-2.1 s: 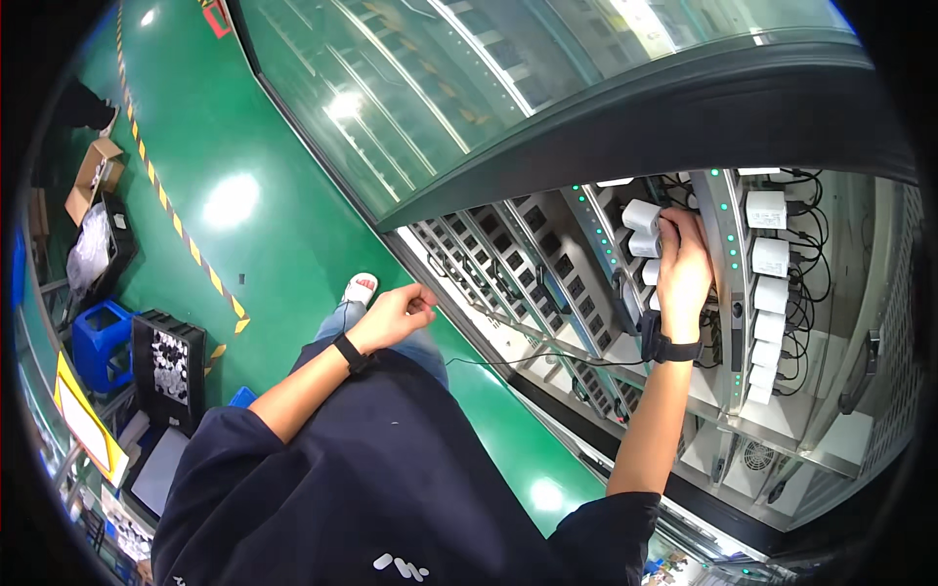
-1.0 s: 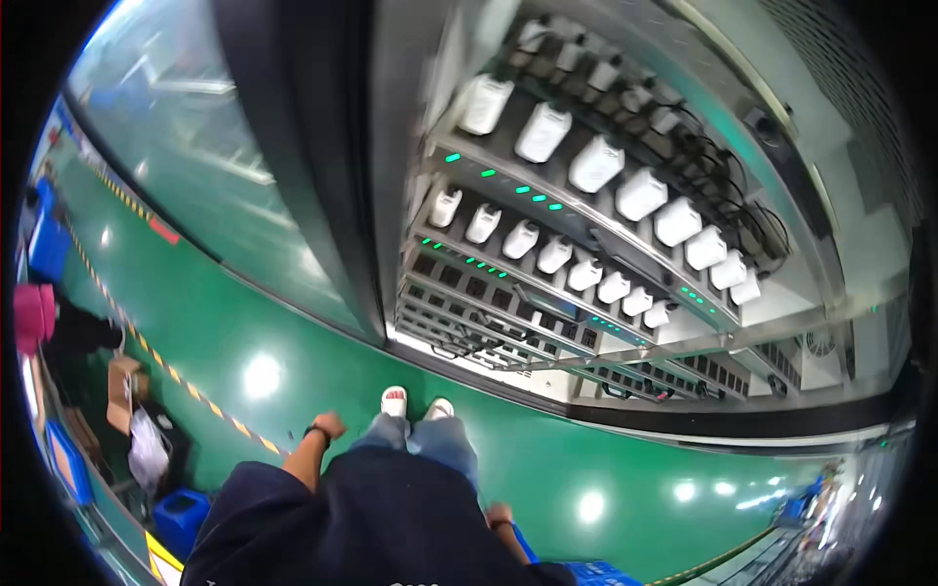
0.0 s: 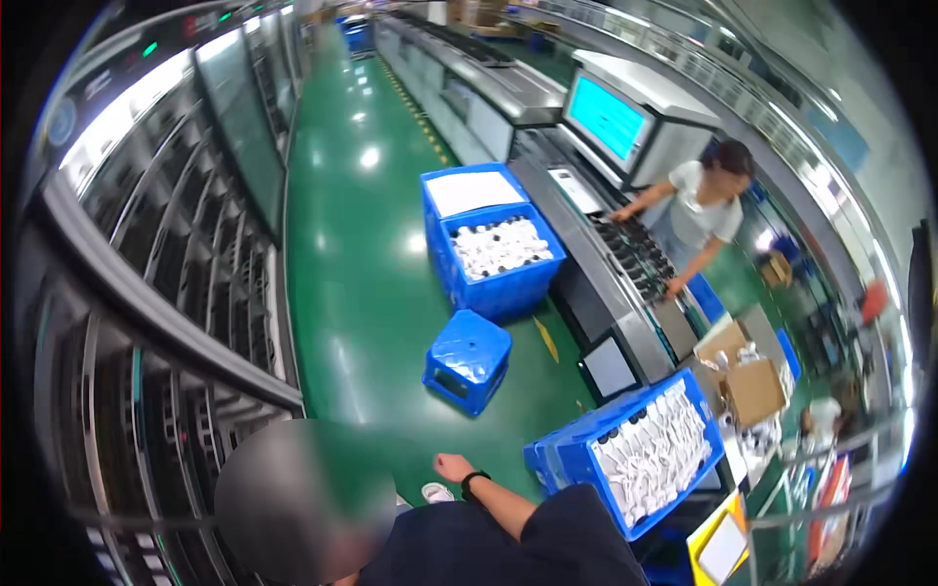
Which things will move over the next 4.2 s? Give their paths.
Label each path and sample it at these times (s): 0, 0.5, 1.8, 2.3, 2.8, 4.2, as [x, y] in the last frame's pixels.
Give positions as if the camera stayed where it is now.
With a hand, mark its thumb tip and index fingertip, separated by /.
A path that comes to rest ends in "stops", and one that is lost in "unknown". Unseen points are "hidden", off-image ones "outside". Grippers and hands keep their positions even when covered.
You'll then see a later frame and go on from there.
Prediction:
metal tray of black power adapters: [638, 256] [638, 256] [638, 256] [638, 256] [630, 241] [612, 255]
left hand: [367, 527]/[366, 530] [388, 436]/[386, 440] [420, 362]/[414, 363] [535, 317]/[531, 319] [596, 279]/[595, 275] [573, 297]/[577, 298]
right hand: [434, 465]/[437, 464] [511, 536]/[512, 543] [595, 409]/[604, 416] [591, 425]/[602, 430] [602, 438]/[603, 450] [595, 441]/[598, 457]

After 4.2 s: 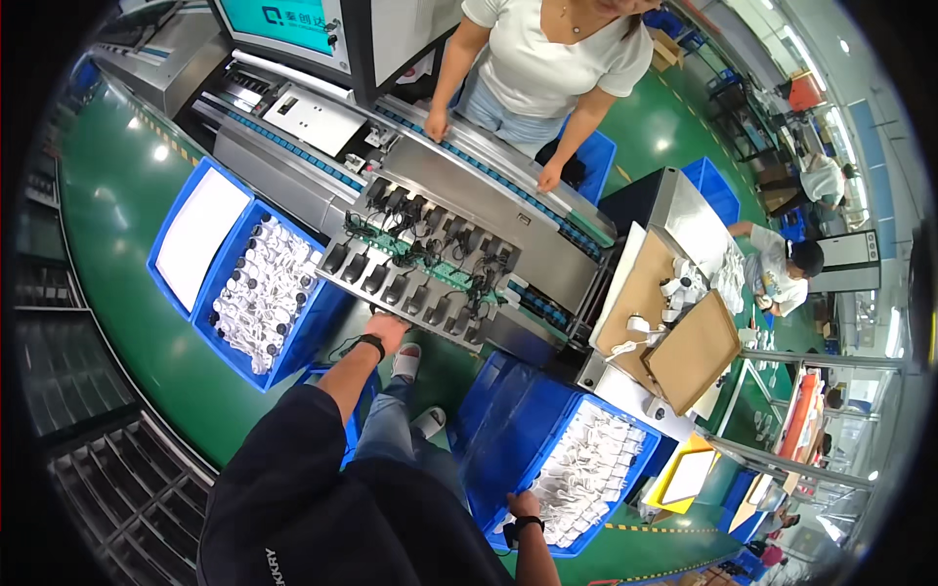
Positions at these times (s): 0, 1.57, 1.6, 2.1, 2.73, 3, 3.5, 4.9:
metal tray of black power adapters: [419, 264] [351, 477] [351, 477] [305, 498] [304, 517] [281, 512] [224, 494] [52, 304]
left hand: [397, 338]/[403, 330] [321, 473]/[308, 459] [321, 474]/[309, 460] [324, 491]/[315, 481] [352, 503]/[349, 496] [330, 499]/[327, 492] [264, 497]/[262, 490] [88, 362]/[92, 354]
right hand: [506, 493]/[516, 497] [491, 448]/[498, 452] [492, 447]/[499, 450] [449, 497]/[462, 487] [348, 510]/[340, 492] [330, 507]/[318, 488] [261, 502]/[250, 481] [74, 330]/[76, 322]

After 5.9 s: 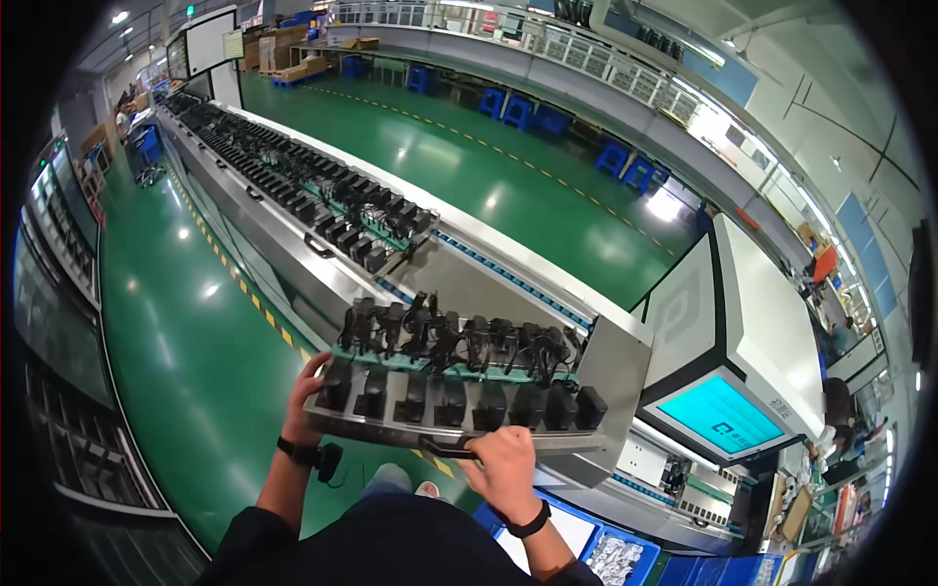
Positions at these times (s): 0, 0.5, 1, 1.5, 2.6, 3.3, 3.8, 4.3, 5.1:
metal tray of black power adapters: [457, 374] [510, 281] [510, 297] [493, 304] stops
left hand: [316, 378]/[329, 351] [423, 264]/[436, 254] [420, 256]/[432, 248] [493, 391]/[502, 390] unknown
right hand: [458, 461]/[470, 451] [494, 344]/[502, 335] [463, 364]/[468, 358] [441, 445]/[447, 446] outside outside outside outside [673, 503]/[684, 487]

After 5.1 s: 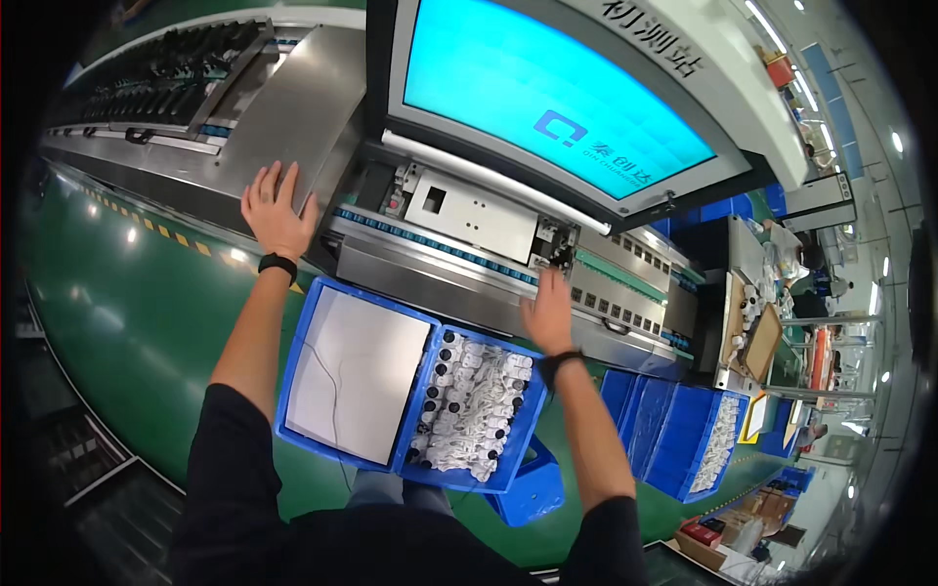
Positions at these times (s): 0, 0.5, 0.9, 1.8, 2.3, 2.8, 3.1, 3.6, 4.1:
smartphone: hidden hidden [562, 240] [509, 380] [464, 512] [431, 547] [422, 555] [419, 557] [414, 553]
white keyboard drawer: [495, 182] [487, 185] [482, 224] stops
left hand: [309, 199]/[296, 168] [305, 198]/[292, 167] [303, 195]/[291, 165] [304, 200]/[287, 170] [435, 531]/[456, 487] [401, 568]/[424, 515] [391, 575]/[417, 526] [403, 576]/[412, 525] [405, 570]/[408, 523]
right hand: [525, 302]/[539, 274] [543, 230]/[555, 216] [557, 265]/[580, 249] [495, 400]/[539, 374] [445, 529]/[487, 509] [445, 557]/[456, 536] [437, 561]/[448, 540] [434, 570]/[453, 543] [420, 573]/[445, 541]

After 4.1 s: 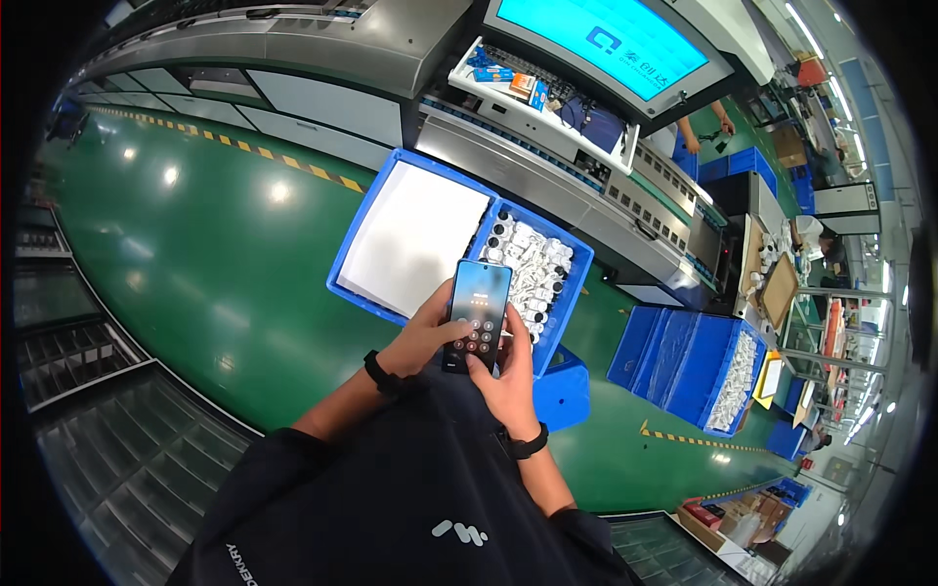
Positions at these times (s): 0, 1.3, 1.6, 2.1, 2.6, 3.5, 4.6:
smartphone: [476, 318] [477, 322] [472, 327] [489, 348] [489, 337] stops
left hand: [468, 328]/[478, 279] [472, 330]/[480, 286] [464, 322]/[484, 284] [474, 341]/[502, 301] [471, 337]/[502, 291] stops
right hand: [474, 359]/[510, 306] [484, 353]/[511, 311] [500, 349]/[520, 313] [520, 335]/[536, 281] [504, 348]/[543, 283] [503, 343]/[543, 279] [498, 343]/[541, 283]

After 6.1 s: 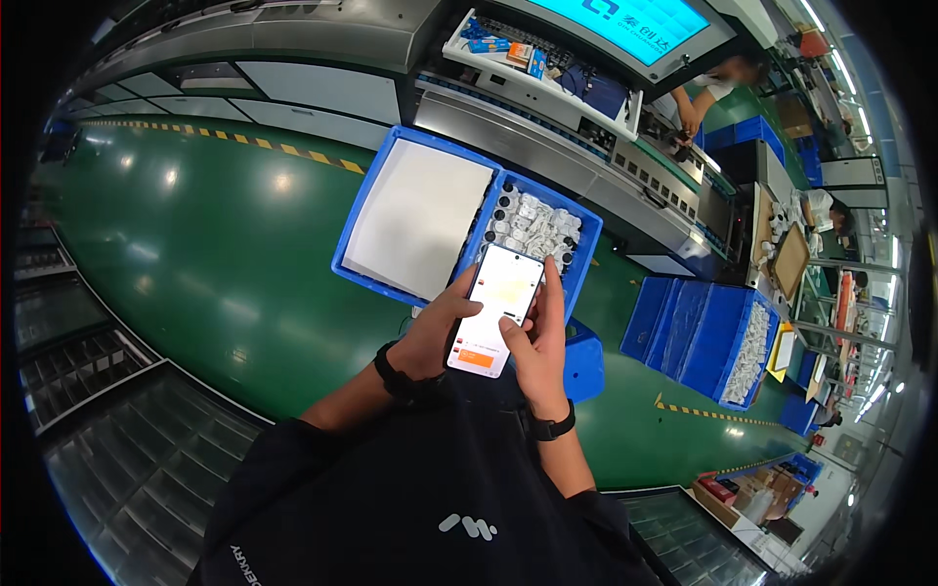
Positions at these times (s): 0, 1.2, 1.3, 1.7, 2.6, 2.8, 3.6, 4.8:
smartphone: [495, 311] [499, 311] [499, 311] [506, 302] [457, 313] [457, 322] [483, 300] [603, 409]
white keyboard drawer: [542, 73] [542, 73] [542, 73] [542, 73] [548, 67] [542, 68] [566, 55] [566, 55]
left hand: [480, 311]/[509, 265] [486, 311]/[513, 266] [487, 311]/[513, 266] [494, 298]/[516, 258] [457, 313]/[464, 294] [457, 323]/[461, 303] [481, 295]/[473, 265] [613, 407]/[622, 360]
right hand: [505, 321]/[549, 258] [508, 320]/[552, 260] [508, 320]/[552, 260] [516, 310]/[559, 250] [562, 123]/[570, 113] [556, 111]/[561, 113] [516, 208]/[506, 194] [591, 431]/[624, 401]

